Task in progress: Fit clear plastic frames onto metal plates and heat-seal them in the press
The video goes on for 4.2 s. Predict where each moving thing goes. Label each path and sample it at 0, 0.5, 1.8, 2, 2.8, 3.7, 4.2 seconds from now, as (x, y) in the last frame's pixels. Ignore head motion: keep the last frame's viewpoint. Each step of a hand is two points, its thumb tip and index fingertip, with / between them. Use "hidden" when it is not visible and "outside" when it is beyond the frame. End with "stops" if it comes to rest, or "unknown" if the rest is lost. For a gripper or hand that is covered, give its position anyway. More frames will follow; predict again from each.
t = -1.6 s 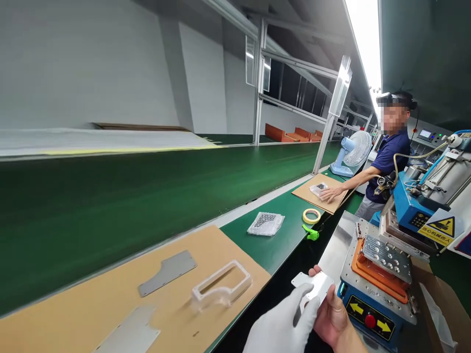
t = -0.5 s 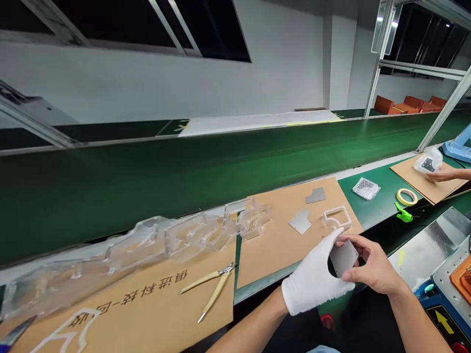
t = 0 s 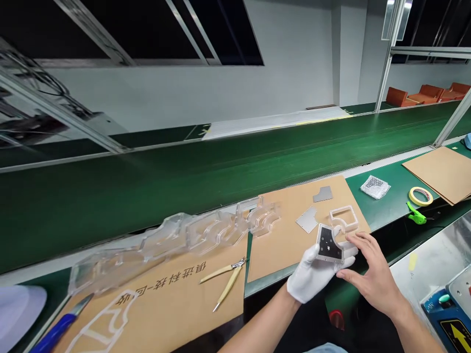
metal plate with black patterned face: (329, 244) (343, 261) (357, 264) (356, 272) (343, 219) stops
left hand: (319, 241)/(344, 229) (341, 282)/(349, 235) (350, 285)/(363, 247) (356, 289)/(367, 264) (348, 227)/(343, 215) (348, 229)/(343, 216) (347, 231)/(342, 217)
right hand: (339, 271)/(346, 238) (354, 275)/(348, 240) (369, 276)/(357, 223) (370, 282)/(349, 226) (346, 235)/(345, 199) (346, 234)/(345, 207) (346, 235)/(345, 207)

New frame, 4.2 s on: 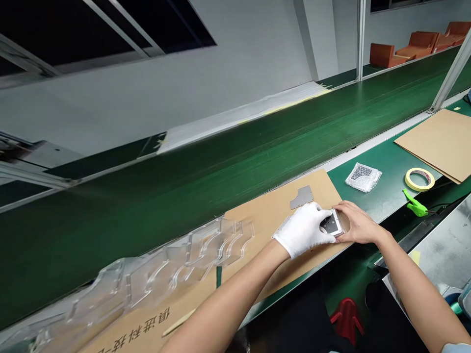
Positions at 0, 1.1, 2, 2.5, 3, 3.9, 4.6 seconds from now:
left hand: (335, 238)/(329, 221) (317, 218)/(319, 217) (322, 211)/(317, 211) outside outside outside outside
right hand: (335, 242)/(330, 208) (342, 238)/(333, 228) (347, 257)/(337, 237) outside outside outside outside

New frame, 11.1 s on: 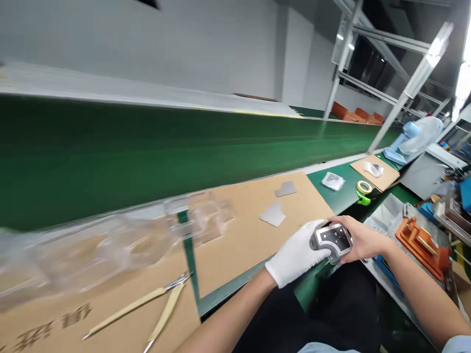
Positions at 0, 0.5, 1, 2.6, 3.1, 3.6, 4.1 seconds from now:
metal plate with black patterned face: (333, 238) (397, 283) (420, 263) (410, 257) (420, 253) (420, 255) (424, 242)
clear plastic frame: (333, 243) (394, 288) (418, 267) (408, 261) (419, 256) (419, 258) (422, 246)
left hand: (328, 250)/(327, 224) (390, 290)/(391, 265) (418, 262)/(411, 242) (406, 270)/(409, 242) unknown
right hand: (344, 264)/(330, 219) (400, 318)/(408, 262) (413, 285)/(433, 265) (404, 274)/(422, 253) (418, 266)/(437, 254) (423, 271)/(431, 255) (425, 253)/(431, 243)

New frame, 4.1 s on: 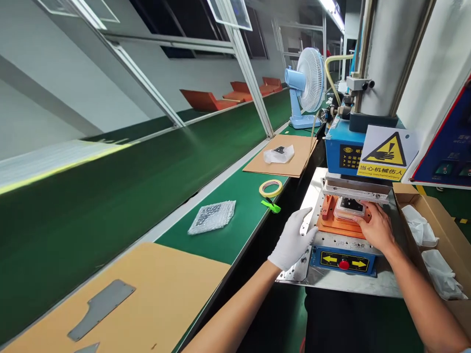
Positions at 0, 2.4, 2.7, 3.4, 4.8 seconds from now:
perforated metal press plate: (296, 263) (351, 212) (354, 212) (361, 211) (368, 212)
left hand: (314, 228)/(312, 210) (334, 222)/(339, 214) unknown
right hand: (358, 216)/(359, 201) (369, 225)/(376, 213) (367, 227)/(373, 215) (364, 227)/(371, 215) (372, 231)/(378, 207)

